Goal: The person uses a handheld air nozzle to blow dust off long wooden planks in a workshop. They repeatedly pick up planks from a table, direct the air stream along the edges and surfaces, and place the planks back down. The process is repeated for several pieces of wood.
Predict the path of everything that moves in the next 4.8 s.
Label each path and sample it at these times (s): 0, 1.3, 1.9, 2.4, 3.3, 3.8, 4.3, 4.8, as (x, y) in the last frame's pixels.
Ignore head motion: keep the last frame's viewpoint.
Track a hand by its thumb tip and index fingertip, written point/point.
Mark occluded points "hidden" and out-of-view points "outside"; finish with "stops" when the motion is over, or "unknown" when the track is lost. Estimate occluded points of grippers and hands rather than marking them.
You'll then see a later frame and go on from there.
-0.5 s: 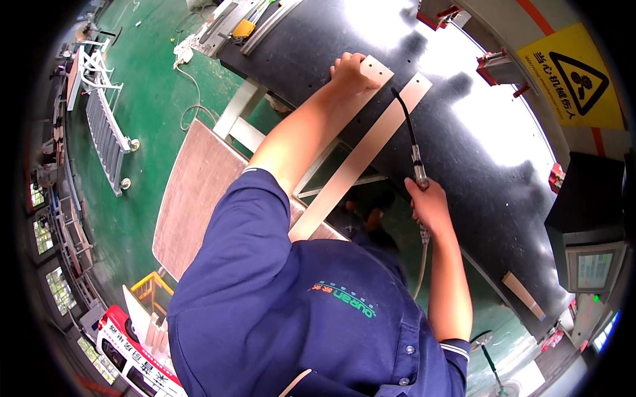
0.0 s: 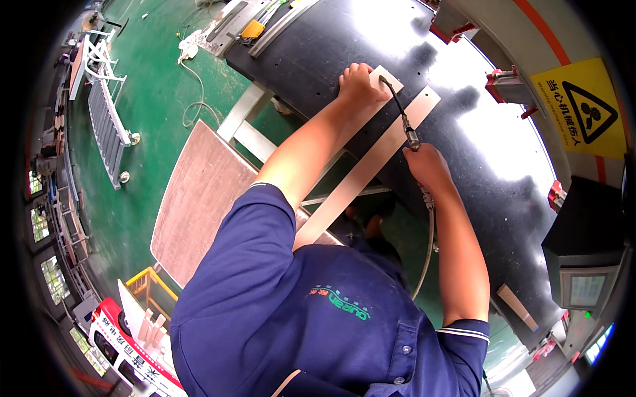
air blow gun with black nozzle: (407, 126) (428, 191) (428, 200) (430, 203) (419, 207) (415, 208) (418, 210) (426, 207)
long wooden plank with white label: (336, 146) (365, 108) (362, 103) (365, 99) (364, 100) (366, 101) (371, 98) (360, 111)
left hand: (387, 95)/(369, 71) (367, 130)/(348, 96) (358, 129)/(350, 103) (363, 123)/(353, 96) (363, 120)/(354, 95) (368, 123)/(357, 98) (371, 120)/(361, 94) (438, 54)/(424, 12)
right hand: (406, 148)/(412, 157) (417, 211)/(417, 217) (419, 222)/(417, 226) (421, 225)/(419, 229) (411, 229)/(411, 233) (407, 231)/(407, 236) (409, 232)/(410, 236) (415, 230)/(416, 233)

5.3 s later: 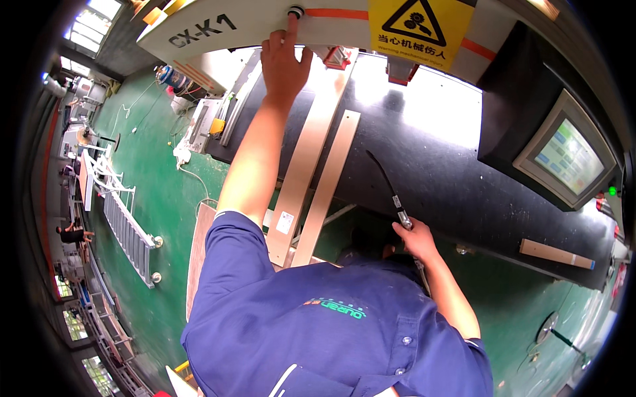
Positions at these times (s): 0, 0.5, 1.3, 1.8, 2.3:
air blow gun with black nozzle: (396, 201) (388, 202) (413, 202) (424, 201) (422, 203)
left hand: (309, 48)/(294, 17) (306, 91)/(292, 64) (312, 174)/(298, 155) (312, 172)/(297, 154) (319, 167)/(304, 154)
right hand: (395, 224)/(400, 229) (389, 225)/(394, 229) (413, 223)/(419, 229) (424, 223)/(432, 228) (424, 223)/(433, 227)

